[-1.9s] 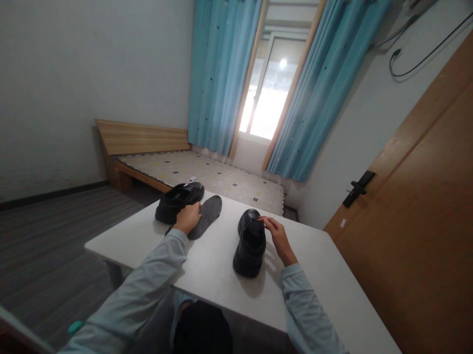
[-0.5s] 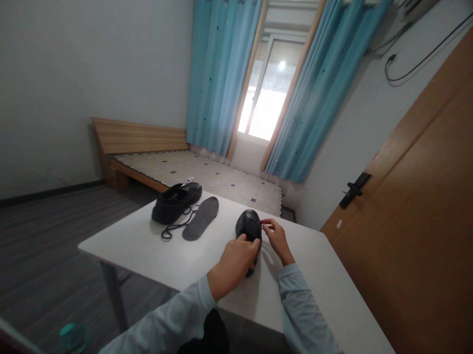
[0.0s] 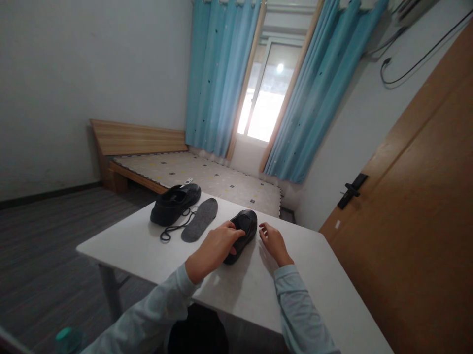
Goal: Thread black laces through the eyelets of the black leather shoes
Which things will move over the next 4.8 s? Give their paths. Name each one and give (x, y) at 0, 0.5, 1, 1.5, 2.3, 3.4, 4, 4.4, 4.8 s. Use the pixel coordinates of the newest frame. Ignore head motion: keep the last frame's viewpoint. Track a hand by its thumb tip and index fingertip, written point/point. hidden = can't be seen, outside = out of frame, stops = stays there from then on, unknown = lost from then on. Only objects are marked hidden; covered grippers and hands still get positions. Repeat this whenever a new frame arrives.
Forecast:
black leather shoe: (241, 234) (215, 219) (203, 215) (201, 212) (201, 212) (199, 210) (202, 206) (204, 205) (210, 208)
left hand: (233, 246)/(245, 235) (206, 232)/(218, 219) (195, 229)/(203, 216) (193, 222)/(201, 212) (241, 224)/(242, 221) (220, 214)/(223, 212) (207, 214)/(207, 205) (207, 213)/(208, 208) (214, 210)/(217, 205)

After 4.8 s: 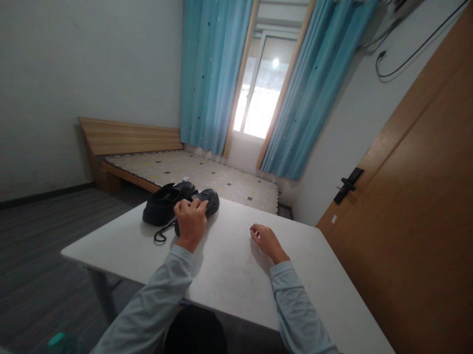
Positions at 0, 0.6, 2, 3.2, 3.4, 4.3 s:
black leather shoe: (201, 206) (238, 220) (248, 243) stops
dark grey insole: hidden (191, 217) (191, 217) (217, 208) (222, 216) (227, 236)
left hand: (205, 209)/(209, 203) (243, 232)/(249, 226) (222, 221)/(225, 212) (210, 213)/(214, 209) (215, 218)/(219, 211) (224, 235)/(224, 232)
right hand: (253, 232)/(249, 232) (260, 218)/(259, 214) (268, 224)/(263, 221) stops

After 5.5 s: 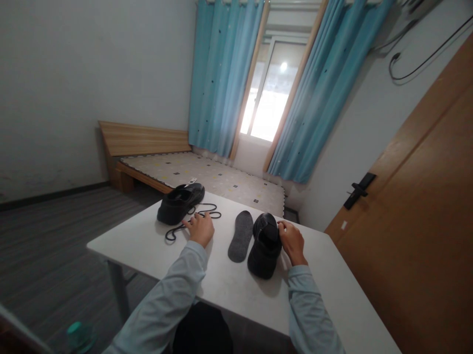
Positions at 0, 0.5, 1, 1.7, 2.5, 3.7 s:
black shoelace: (194, 219) (206, 223) (218, 223) (233, 226) (235, 231) (235, 231)
left hand: (209, 223)/(207, 216) (216, 222)/(220, 219) (230, 224)/(234, 219) (231, 224)/(233, 224) (244, 218)/(244, 213) (252, 203)/(255, 202)

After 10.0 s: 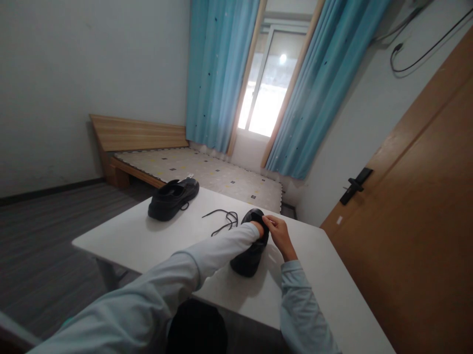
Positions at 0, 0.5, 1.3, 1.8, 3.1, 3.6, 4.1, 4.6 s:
black leather shoe: (250, 250) (249, 250) (254, 236) (251, 244) (251, 244) stops
right hand: (263, 218)/(259, 219) (263, 218)/(259, 220) (263, 215)/(259, 218) (263, 217)/(259, 219) (260, 227)/(251, 222) stops

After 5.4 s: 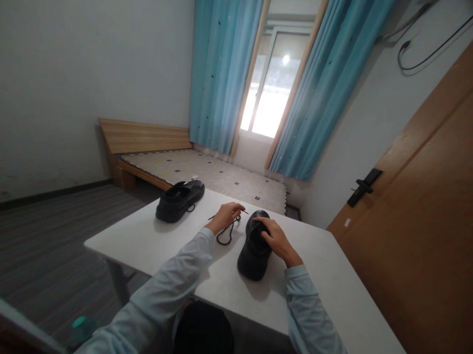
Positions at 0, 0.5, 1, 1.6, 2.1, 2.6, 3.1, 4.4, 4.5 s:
black shoelace: (229, 227) (228, 229) (228, 229) (227, 227) (224, 212) (224, 212) (227, 211) (246, 215) (244, 215)
left hand: (241, 211)/(244, 210) (247, 216)/(247, 216) (247, 214)/(247, 215) (250, 218)/(250, 218) (252, 217)/(252, 218) (254, 217)/(252, 218) (258, 216)/(261, 218) (269, 193)/(269, 196) (274, 200)/(274, 201)
right hand: (264, 233)/(254, 219) (265, 230)/(260, 216) (263, 227)/(259, 218) (263, 222)/(260, 213) (259, 222)/(255, 220) (260, 222)/(259, 222) (265, 217)/(262, 218) (279, 225)/(278, 222) (279, 226)/(278, 222)

